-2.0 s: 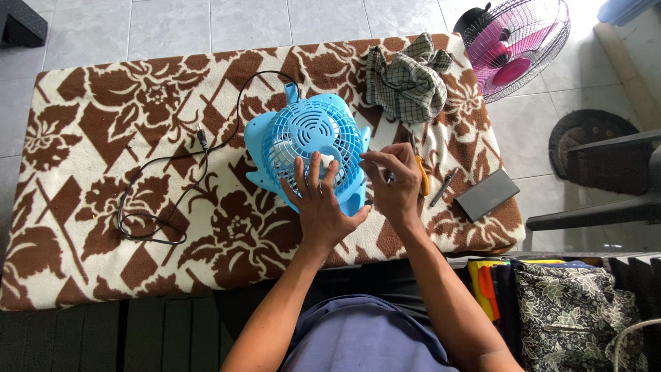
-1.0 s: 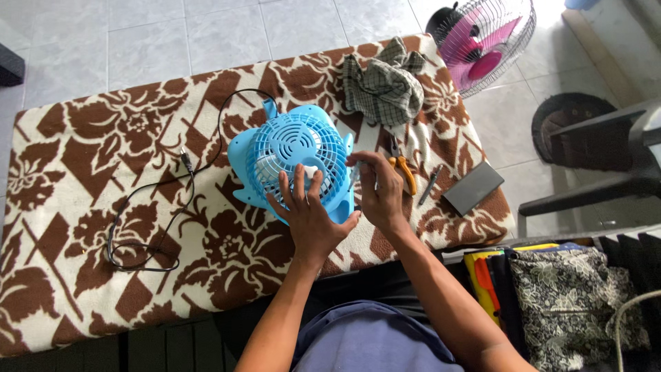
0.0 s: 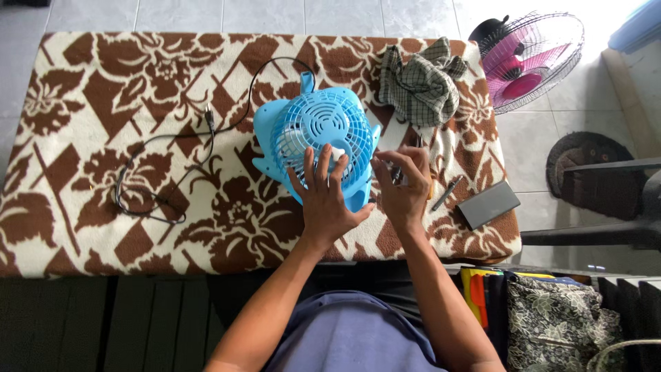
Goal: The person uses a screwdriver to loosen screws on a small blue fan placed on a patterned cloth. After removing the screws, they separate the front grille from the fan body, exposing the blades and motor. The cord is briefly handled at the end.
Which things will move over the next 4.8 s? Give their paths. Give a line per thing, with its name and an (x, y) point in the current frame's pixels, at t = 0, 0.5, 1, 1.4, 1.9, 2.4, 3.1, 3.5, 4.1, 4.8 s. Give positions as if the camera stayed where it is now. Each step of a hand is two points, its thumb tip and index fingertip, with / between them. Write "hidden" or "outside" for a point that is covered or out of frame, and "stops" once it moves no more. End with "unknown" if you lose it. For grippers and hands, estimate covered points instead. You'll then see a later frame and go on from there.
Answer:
left hand: (371, 206)/(344, 158) (372, 200)/(343, 153) (370, 205)/(341, 160) (369, 209)/(339, 161) (369, 207)/(340, 162) (361, 211)/(337, 158) (312, 210)/(308, 151) (351, 197)/(325, 152) (343, 193)/(322, 151) (344, 191)/(325, 151)
right hand: (379, 162)/(380, 156) (377, 158)/(377, 147) (378, 158)/(374, 147) (376, 165)/(374, 158) (381, 159)/(377, 151) (377, 167)/(372, 156) (398, 156)/(401, 148) (395, 155)/(397, 149) (387, 159)/(388, 154) (369, 158)/(374, 156)

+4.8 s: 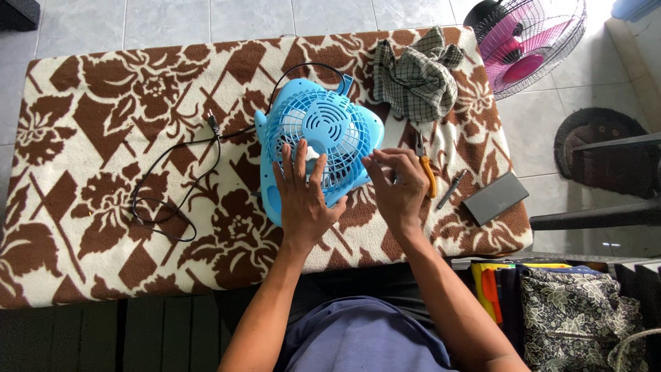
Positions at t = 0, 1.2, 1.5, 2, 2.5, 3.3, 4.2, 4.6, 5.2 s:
clear-handled screwdriver: (376, 164) (386, 160) (385, 154) (379, 163) (379, 161) (378, 167) (378, 172) (381, 164) (379, 166)
right hand: (369, 160)/(374, 158) (378, 156)/(389, 155) (383, 154)/(382, 147) (376, 159)/(373, 152) (382, 161)/(377, 154) (380, 164)/(374, 160) (383, 163)/(379, 156) (382, 162)/(376, 157) (388, 159)/(379, 151)

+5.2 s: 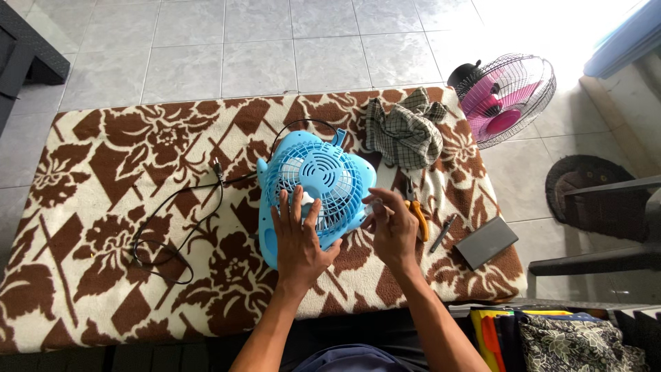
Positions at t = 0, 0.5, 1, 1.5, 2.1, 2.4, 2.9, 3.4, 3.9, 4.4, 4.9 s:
right hand: (377, 202)/(369, 195) (378, 201)/(373, 193) (375, 201)/(369, 195) (371, 205)/(368, 197) (370, 201)/(367, 194) (372, 202)/(366, 196) (359, 206)/(360, 198) (362, 202)/(360, 195) (368, 202)/(362, 192) (375, 203)/(370, 188) (376, 200)/(371, 192)

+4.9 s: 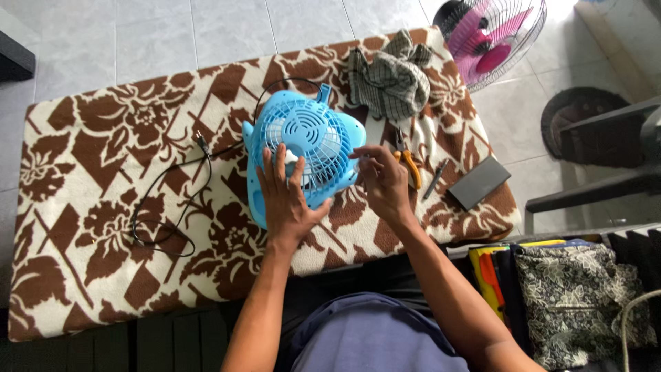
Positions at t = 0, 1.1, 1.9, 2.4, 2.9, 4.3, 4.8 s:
clear-handled screwdriver: (357, 165) (370, 161) (376, 157) (372, 186) (380, 167) (372, 156) (371, 161)
left hand: (328, 196)/(300, 159) (342, 197)/(283, 160) (332, 199)/(285, 150) stops
right hand: (363, 159)/(358, 152) (387, 155)/(382, 147) (390, 150)/(389, 144) (371, 190)/(375, 180) (383, 166)/(388, 158) (361, 152)/(372, 155) (380, 149)/(367, 151)

